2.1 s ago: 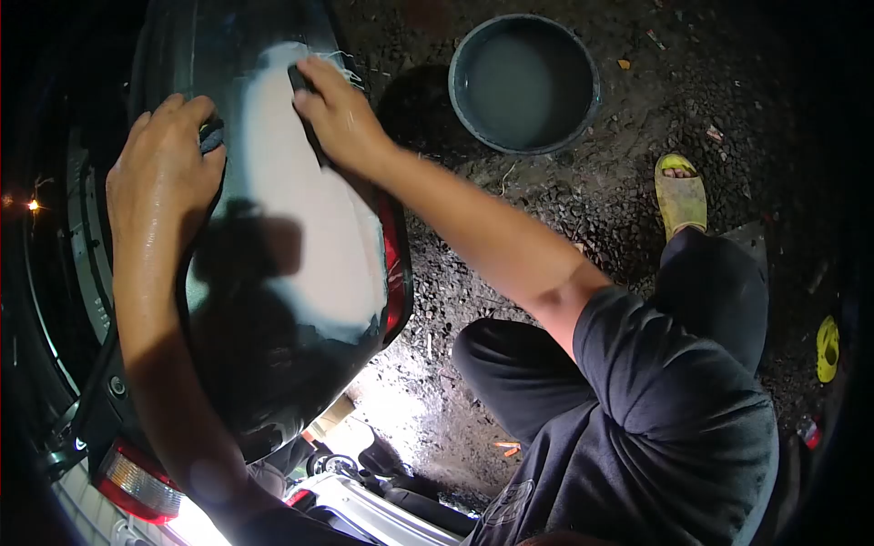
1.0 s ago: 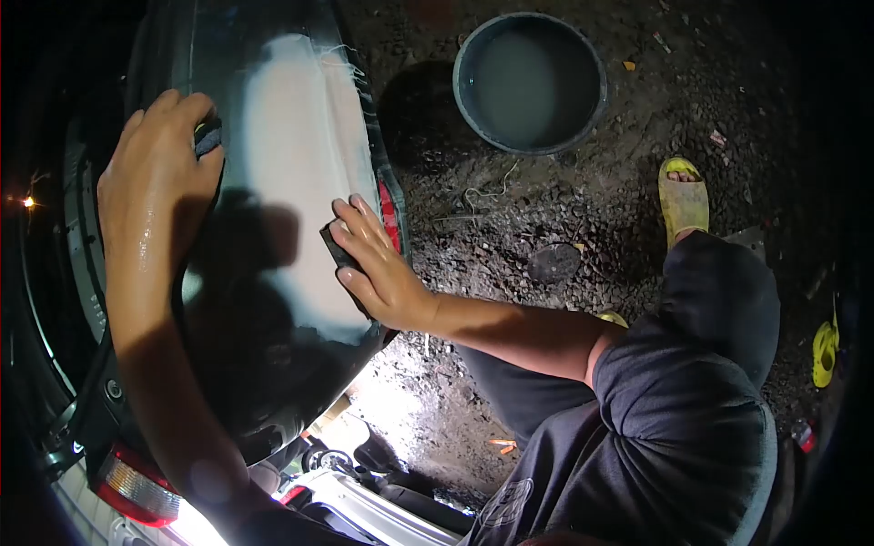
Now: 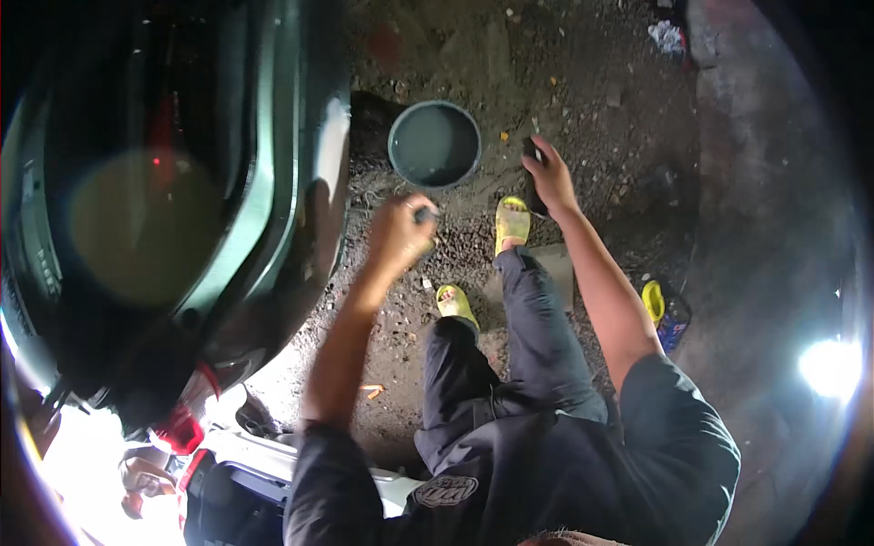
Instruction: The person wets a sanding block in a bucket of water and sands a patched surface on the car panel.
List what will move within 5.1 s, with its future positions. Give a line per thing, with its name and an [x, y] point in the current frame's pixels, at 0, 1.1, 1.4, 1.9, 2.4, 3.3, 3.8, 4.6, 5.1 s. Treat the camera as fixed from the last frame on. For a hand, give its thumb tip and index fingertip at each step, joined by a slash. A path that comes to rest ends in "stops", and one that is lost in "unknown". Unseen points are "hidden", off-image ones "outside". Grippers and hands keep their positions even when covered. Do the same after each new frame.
dark sanding block wrapped in sandpaper: [534, 171] [368, 152] [328, 112] [434, 75] [448, 163] [441, 172] [423, 218] [331, 171] [334, 210]
black and yellow wet cloth: [423, 216] [402, 226] [388, 173] [505, 74] [482, 137] [420, 122] [387, 139] [295, 199] [297, 193]
left hand: [426, 219]/[430, 213] [357, 173]/[382, 160] [325, 152]/[349, 134] [433, 109]/[440, 86] [458, 197]/[448, 168] [431, 171]/[446, 180] [419, 216]/[429, 232] [336, 177]/[344, 187] [329, 208]/[336, 217]
right hand: [522, 159]/[531, 139] [362, 147]/[304, 93] [365, 85]/[314, 78] [450, 27]/[409, 72] [463, 150]/[456, 137] [430, 121]/[410, 132] [441, 121]/[442, 131] [301, 200]/[283, 211] [305, 201]/[283, 220]

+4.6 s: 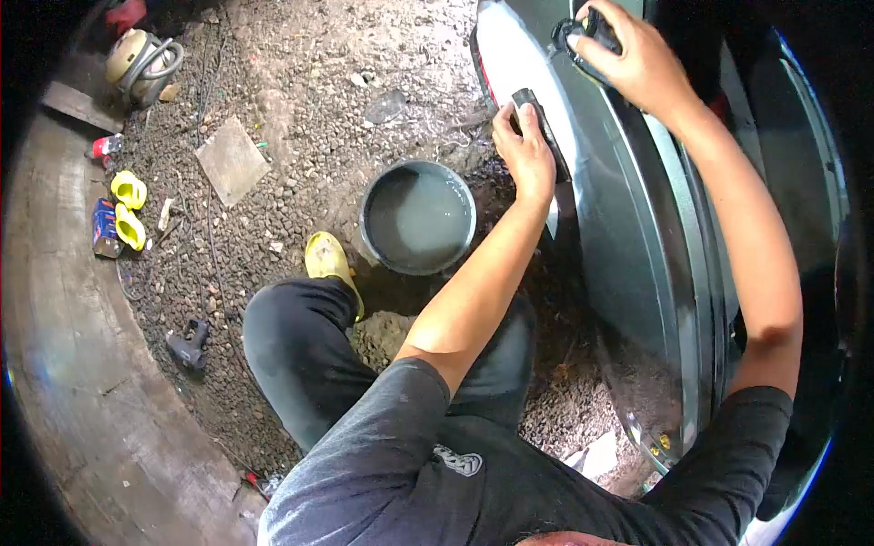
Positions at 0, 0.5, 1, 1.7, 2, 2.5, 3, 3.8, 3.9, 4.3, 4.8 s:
dark sanding block wrapped in sandpaper: [535, 123] [511, 77] [534, 103] [501, 66] [514, 85] [506, 59] [537, 115] [511, 80] [545, 126] [558, 131] [556, 114]
black and yellow wet cloth: [587, 37] [585, 51] [583, 42] [573, 45] [565, 36] [568, 35] [574, 33] [565, 26] [568, 23] [565, 14] [567, 14]
left hand: [528, 112]/[510, 110] [519, 74]/[503, 72] [535, 99]/[512, 89] [519, 78]/[500, 75] [527, 89]/[504, 84] [518, 63]/[495, 60] [541, 110]/[509, 94] [519, 81]/[495, 72] [550, 121]/[519, 99] [563, 124]/[531, 98] [560, 112]/[529, 83]
right hand: [581, 34]/[596, 20] [570, 38]/[589, 13] [562, 38]/[583, 6] [549, 33]/[566, 27] [557, 35]/[565, 28] [559, 31]/[561, 17] [566, 28]/[568, 12] [564, 25]/[556, 3] [564, 19]/[561, 2] [564, 7]/outside [566, 7]/outside

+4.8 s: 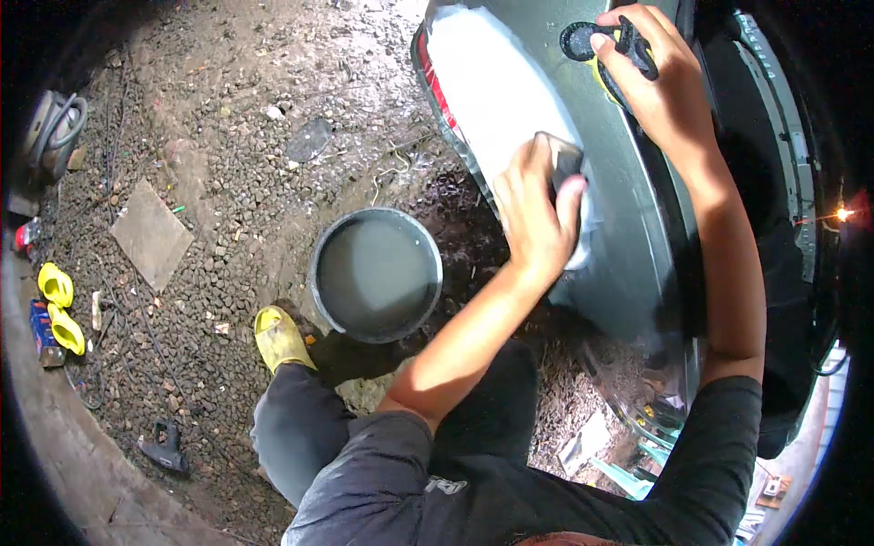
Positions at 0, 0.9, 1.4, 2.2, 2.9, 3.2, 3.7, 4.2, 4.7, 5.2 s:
dark sanding block wrapped in sandpaper: [564, 167] [531, 122] [491, 74] [504, 76] [544, 132] [471, 32] [505, 82] [547, 133] [516, 96] [447, 43]
black and yellow wet cloth: [610, 49] [610, 47] [591, 45] outside outside outside outside outside [582, 2] outside
left hand: [568, 163]/[528, 126] [536, 142]/[510, 100] [509, 92]/[474, 65] [521, 91]/[483, 59] [546, 140]/[512, 96] [488, 49]/[453, 32] [520, 92]/[477, 65] [546, 137]/[508, 96] [523, 99]/[483, 72] [473, 54]/[436, 48]
right hand: [609, 40]/[618, 28] [603, 40]/[609, 22] [580, 45]/[583, 20] outside outside outside outside outside outside outside

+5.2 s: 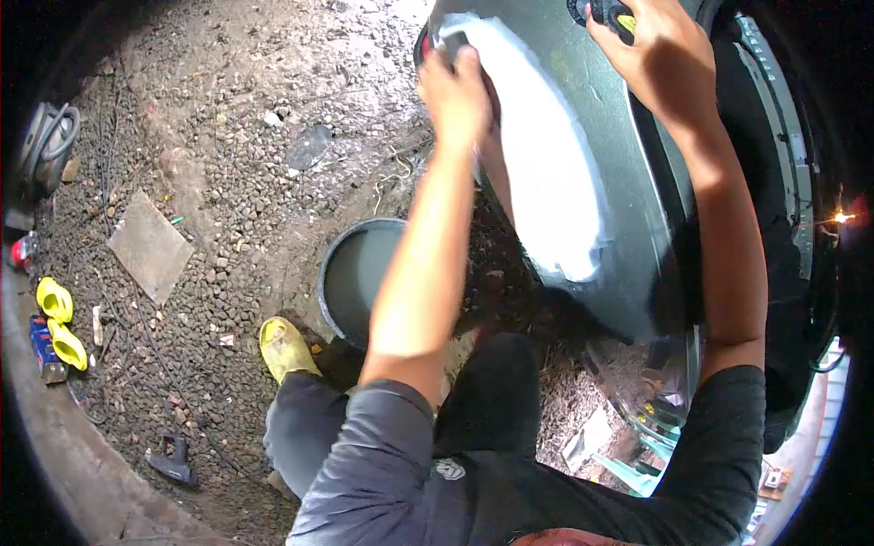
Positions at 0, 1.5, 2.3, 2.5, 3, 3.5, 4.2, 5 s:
dark sanding block wrapped in sandpaper: [457, 53] [536, 128] [534, 113] [513, 86] [499, 55] [390, 149] [319, 179] [550, 182]
black and yellow wet cloth: [605, 15] [595, 14] [593, 12] [594, 15] [597, 11] [562, 54] [586, 38] [612, 23]
left hand: [485, 66]/[445, 58] [546, 146]/[509, 105] [538, 125]/[507, 87] [527, 107]/[495, 70] [509, 76]/[477, 44] [392, 143]/[376, 139] [295, 153]/[286, 157] [559, 175]/[513, 158]
right hand: [602, 5]/outside [592, 14]/outside [594, 23]/[605, 5] [587, 18]/[600, 1] [591, 15]/[603, 1] [542, 69]/[546, 36] [359, 320]/[363, 307] [611, 49]/outside

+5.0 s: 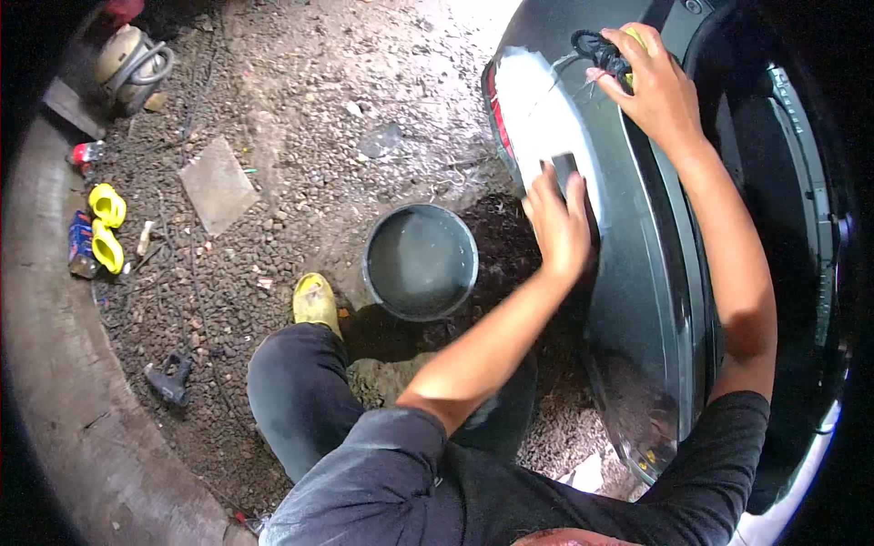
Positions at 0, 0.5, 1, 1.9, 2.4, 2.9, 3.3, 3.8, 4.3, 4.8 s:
dark sanding block wrapped in sandpaper: [565, 177] [563, 184] [534, 133] [545, 142] [532, 119] [556, 169] [541, 140] [571, 170] [574, 162] [549, 114]
black and yellow wet cloth: [605, 53] [604, 63] [606, 66] [617, 73] [607, 67] [606, 65] [605, 63] [608, 66] stops
left hand: [571, 171]/[539, 157] [569, 180]/[534, 159] [544, 138]/[520, 129] [562, 140]/[519, 112] [553, 124]/[512, 96] [576, 169]/[526, 123] [563, 145]/[517, 105] [592, 173]/[545, 123] [595, 173]/[544, 118] [569, 118]/[528, 84]

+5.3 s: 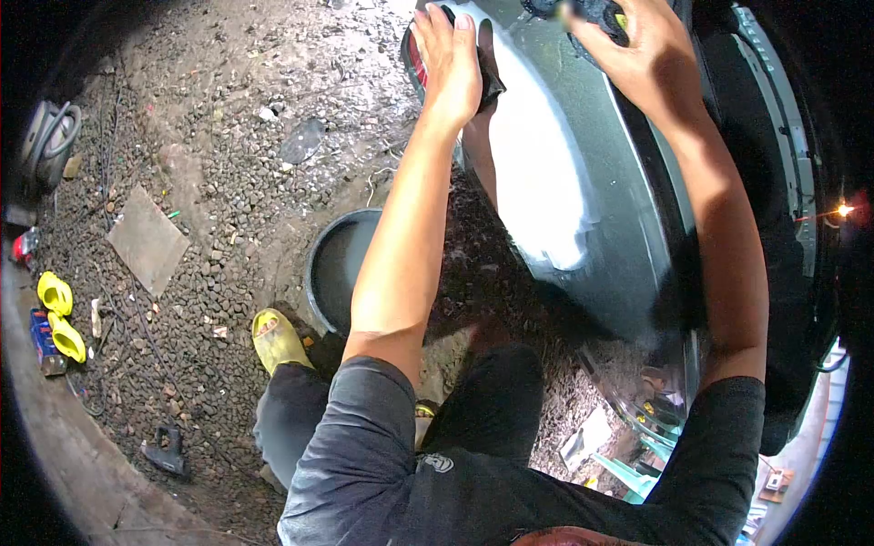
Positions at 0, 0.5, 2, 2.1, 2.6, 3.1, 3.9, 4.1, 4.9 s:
dark sanding block wrapped in sandpaper: [475, 60] [479, 59] [557, 164] [507, 103] [482, 105] [479, 99] [510, 114] [489, 79] [481, 66]
black and yellow wet cloth: [590, 16] [590, 14] [592, 22] [594, 27] [595, 53] [594, 29] [589, 19] [591, 21] [582, 16]
left hand: [503, 40]/[437, 16] [503, 42]/[436, 19] [590, 181]/[511, 103] [534, 109]/[463, 60] [498, 101]/[442, 65] [491, 89]/[438, 55] [532, 121]/[473, 67] [514, 80]/[450, 38] [494, 45]/[436, 20]
right hand: [585, 11]/outside [582, 12]/outside [585, 11]/outside [583, 12]/outside [578, 22]/[581, 2] stops

